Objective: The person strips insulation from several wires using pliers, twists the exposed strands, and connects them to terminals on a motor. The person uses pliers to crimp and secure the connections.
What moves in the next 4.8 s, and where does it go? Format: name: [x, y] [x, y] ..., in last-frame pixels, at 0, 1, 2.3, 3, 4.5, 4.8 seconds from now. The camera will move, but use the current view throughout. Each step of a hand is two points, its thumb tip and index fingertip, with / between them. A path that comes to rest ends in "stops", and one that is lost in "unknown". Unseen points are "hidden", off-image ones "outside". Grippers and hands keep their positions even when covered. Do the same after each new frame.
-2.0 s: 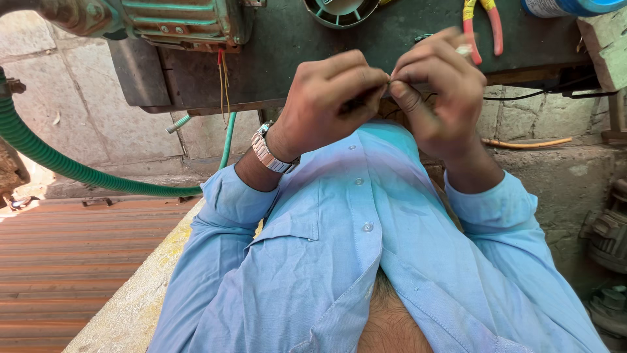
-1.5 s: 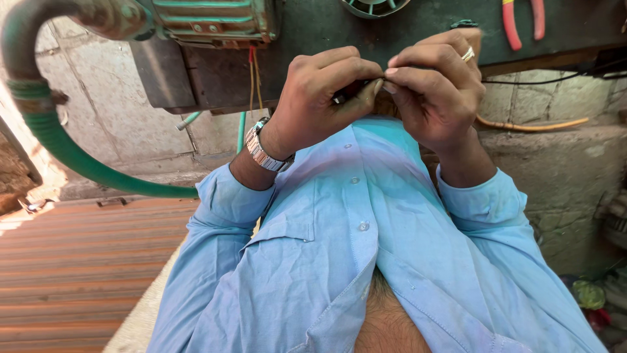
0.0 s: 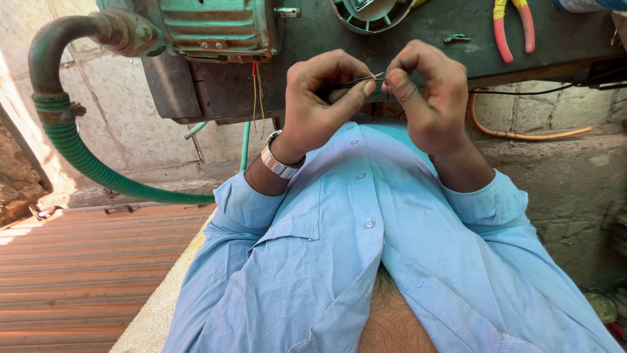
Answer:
cylindrical capacitor with black leads: hidden [310, 57] hidden [297, 53] [348, 78] [346, 79]
left hand: [369, 84]/[365, 81] [343, 84]/[344, 74] [354, 83]/[355, 77] [349, 90]/[349, 83] [296, 13]/outside [303, 11]/outside
right hand: [390, 73]/[397, 83] [425, 50]/[447, 48] [444, 58]/[466, 52] [427, 74]/[445, 58] [347, 84]/[338, 81] [349, 86]/[334, 70]

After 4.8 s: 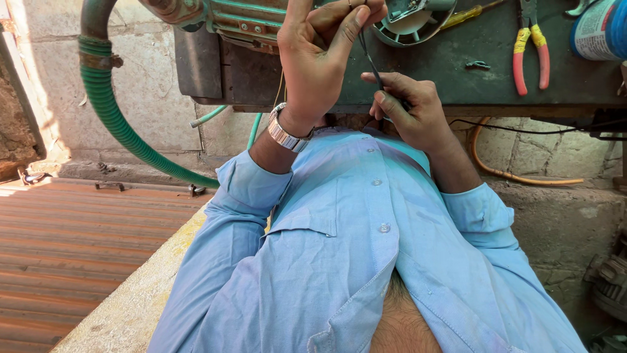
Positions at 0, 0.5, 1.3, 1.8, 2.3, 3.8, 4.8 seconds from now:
cylindrical capacitor with black leads: [380, 84] [400, 101] [403, 99] [351, 100] hidden hidden hidden
yellow and red motor wires: [281, 86] [281, 86] [281, 86] [281, 86] [281, 86] [248, 78] [264, 66]
left hand: [358, 9]/outside [366, 33]/outside [378, 44]/[381, 28] [363, 56]/[359, 55] [218, 136]/[205, 155] [208, 94]/[184, 60] [242, 102]/[238, 94]
right hand: [378, 93]/[366, 75] [385, 84]/[373, 69] [378, 91]/[369, 76] [383, 85]/[379, 67] [329, 109]/[322, 100] [252, 86]/[253, 91] [272, 76]/[274, 78]

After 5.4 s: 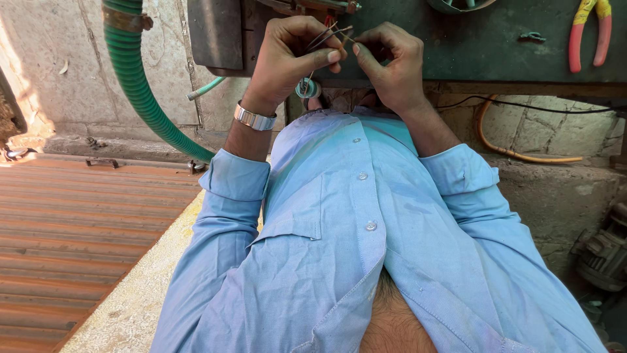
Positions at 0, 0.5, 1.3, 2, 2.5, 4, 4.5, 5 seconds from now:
yellow and red motor wires: [338, 34] [345, 33] [345, 33] [345, 41] [345, 42] [346, 40] [342, 46] [333, 51]
left hand: [338, 54]/[338, 45] [343, 40]/[340, 30] [343, 40]/[343, 28] [345, 50]/[350, 36] [343, 44]/[346, 32] [347, 47]/[346, 35] [336, 61]/[333, 42] [302, 81]/[269, 109]
right hand: [355, 44]/[359, 44] [353, 46]/[357, 41] [353, 37]/[359, 35] [362, 37]/[361, 50] [365, 41]/[369, 35] [355, 42]/[362, 38] [366, 46]/[363, 53] [361, 58]/[370, 41]

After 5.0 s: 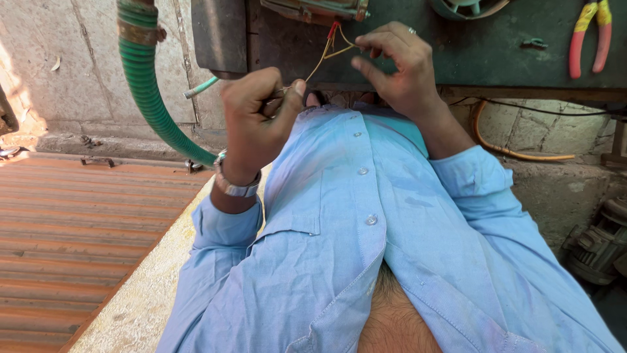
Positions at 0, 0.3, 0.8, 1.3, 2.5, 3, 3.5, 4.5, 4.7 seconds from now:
pliers with red and yellow handles: [593, 22] [593, 22] [593, 22] hidden [418, 33] [408, 38] [407, 46] [385, 74] [389, 76]
cylindrical capacitor with black leads: hidden [310, 114] [389, 70] [417, 13] stops
yellow and red motor wires: [328, 53] [329, 52] [325, 42] [321, 33] [340, 35] [347, 30] stops
left hand: [298, 83]/[265, 111] [334, 113]/[288, 138] [414, 35]/outside [325, 39]/[322, 34] [338, 38]/[341, 28] [350, 37]/[351, 28] [349, 37]/[350, 28] [343, 40]/[332, 40] [344, 42]/[331, 39]
right hand: [356, 59]/[364, 42] [372, 43]/[377, 41] [384, 81]/[394, 44] [559, 68]/[599, 60] [447, 30]/outside [440, 42]/[420, 10] [423, 51]/[422, 17] [397, 86]/[385, 77] [396, 91]/[387, 65]

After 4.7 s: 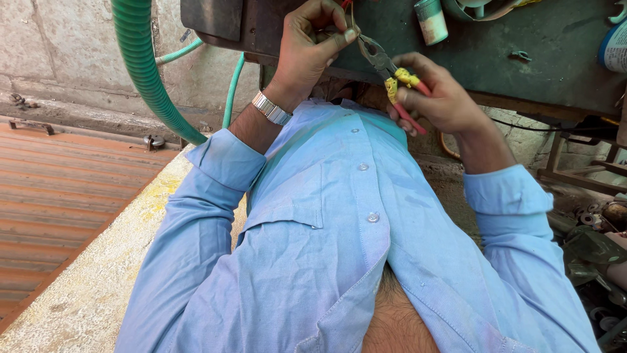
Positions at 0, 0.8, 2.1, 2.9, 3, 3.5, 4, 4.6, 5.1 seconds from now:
pliers with red and yellow handles: [394, 78] [388, 79] [405, 84] [412, 47] [415, 47] [400, 67] [437, 68] [385, 57] [363, 37]
yellow and red motor wires: [352, 22] [345, 23] [345, 22] [347, 16] [347, 17] [349, 21] [321, 32] [325, 30] [295, 19]
left hand: [352, 36]/[340, 31] [344, 37]/[334, 33] [344, 34]/[336, 27] [350, 25]/[339, 18] [350, 26]/[340, 20] [353, 32]/[344, 20] [283, 8]/[280, 8] [330, 58]/[329, 53] [258, 28]/[255, 24]
right hand: [395, 94]/[388, 68] [412, 79]/[384, 69] [407, 99]/[391, 96] [432, 63]/[419, 24] [429, 59]/[421, 25] [389, 80]/[401, 95] [433, 78]/[419, 74] [388, 79]/[394, 41] [372, 61]/[369, 21]

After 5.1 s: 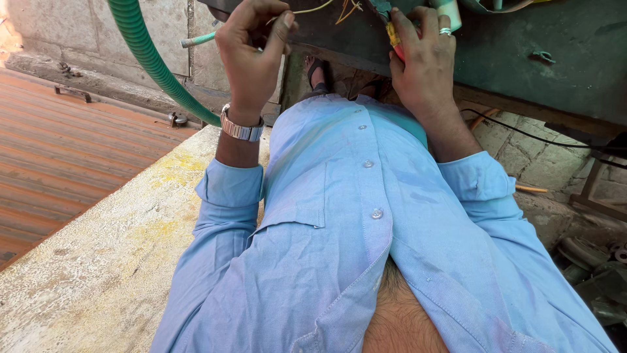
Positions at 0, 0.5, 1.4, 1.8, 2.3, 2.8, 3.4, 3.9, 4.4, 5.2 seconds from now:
pliers with red and yellow handles: [392, 31] [398, 43] stops
cylindrical capacitor with black leads: [448, 13] [448, 13] [448, 13] [448, 13] [448, 13] [459, 14] [415, 102] [354, 76] [348, 79] [349, 82]
yellow and red motor wires: [325, 8] [341, 12] [356, 7] [355, 8] [365, 6] [371, 5] [387, 4] [393, 16] [388, 18] [388, 23]
left hand: [288, 15]/[286, 11] [312, 25]/[316, 22] [327, 19]/[341, 8] [332, 14]/[335, 0] [349, 17]/[355, 15] [362, 17]/[370, 13] [380, 19]/[385, 11] [386, 22]/[391, 9] [382, 26]/[389, 14] [392, 33]/[396, 22]
right hand: [398, 57]/[399, 16] [347, 44]/[357, 21] [372, 38]/[383, 34] [425, 34]/[430, 30] unknown

